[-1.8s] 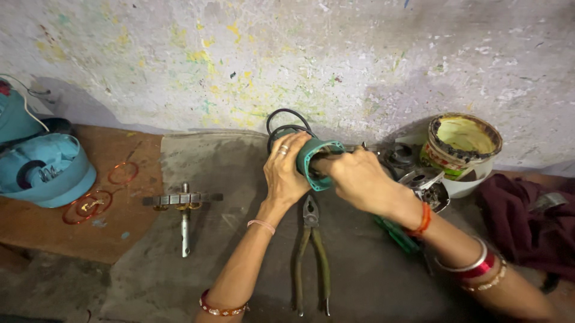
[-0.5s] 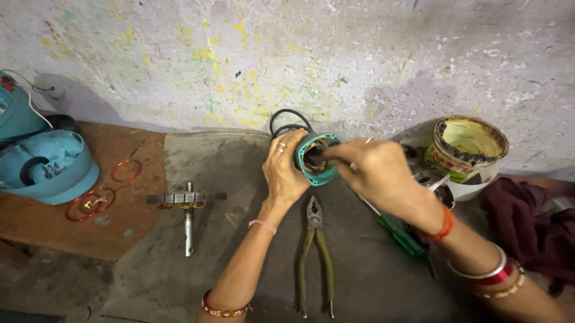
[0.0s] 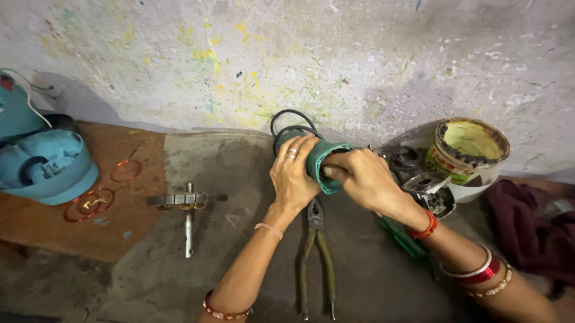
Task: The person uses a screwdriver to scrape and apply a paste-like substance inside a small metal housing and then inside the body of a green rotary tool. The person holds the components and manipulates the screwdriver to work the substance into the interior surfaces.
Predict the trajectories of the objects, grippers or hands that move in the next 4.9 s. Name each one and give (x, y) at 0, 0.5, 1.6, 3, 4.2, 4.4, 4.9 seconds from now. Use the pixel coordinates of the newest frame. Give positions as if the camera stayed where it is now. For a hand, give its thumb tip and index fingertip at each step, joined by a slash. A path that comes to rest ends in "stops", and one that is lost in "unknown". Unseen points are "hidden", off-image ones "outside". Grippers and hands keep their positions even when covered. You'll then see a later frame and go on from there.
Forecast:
small dark scraping strip: (327, 168) (330, 168) (336, 155) (335, 161) (329, 160) (343, 152) (338, 162)
left hand: (320, 165)/(316, 138) (323, 169)/(320, 140) (320, 157)/(305, 130) (326, 164)/(313, 135) stops
right hand: (330, 173)/(324, 166) (337, 172)/(329, 167) (339, 155)/(342, 151) (338, 160)/(343, 159) (333, 162)/(336, 158) (352, 154)/(347, 142) (341, 163)/(340, 157)

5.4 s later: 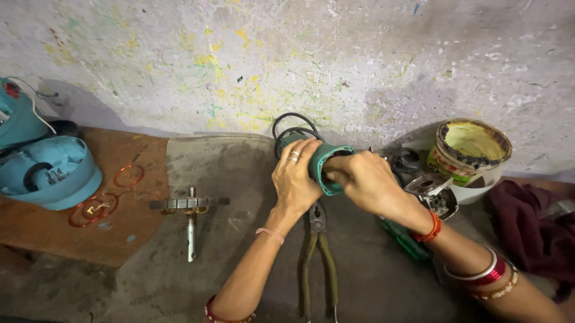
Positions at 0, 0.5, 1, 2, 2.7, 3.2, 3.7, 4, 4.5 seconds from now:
small dark scraping strip: (330, 170) (330, 171) (333, 166) outside hidden hidden hidden hidden hidden
maroon cloth: (536, 231) (536, 231) (536, 231) (536, 231) (482, 230) (435, 230) (448, 238) (454, 240) (441, 234)
left hand: (325, 171)/(319, 141) (324, 172)/(320, 142) (323, 169)/(313, 141) (336, 160)/(316, 135) (333, 161)/(315, 134) (323, 169)/(315, 143) (321, 172)/(316, 146) (319, 173)/(319, 145) (330, 174)/(320, 143)
right hand: (336, 176)/(330, 171) (345, 179)/(333, 173) (359, 161)/(343, 151) outside unknown

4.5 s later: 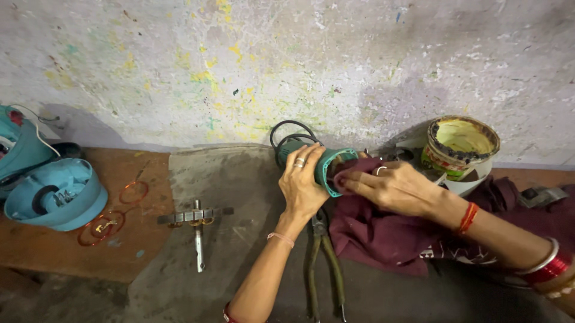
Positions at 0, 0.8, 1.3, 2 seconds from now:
maroon cloth: (445, 224) (455, 226) (454, 227) (434, 212)
right hand: (373, 191)/(346, 177) (343, 197)/(331, 170) (342, 199)/(333, 178) (418, 141)/(415, 136)

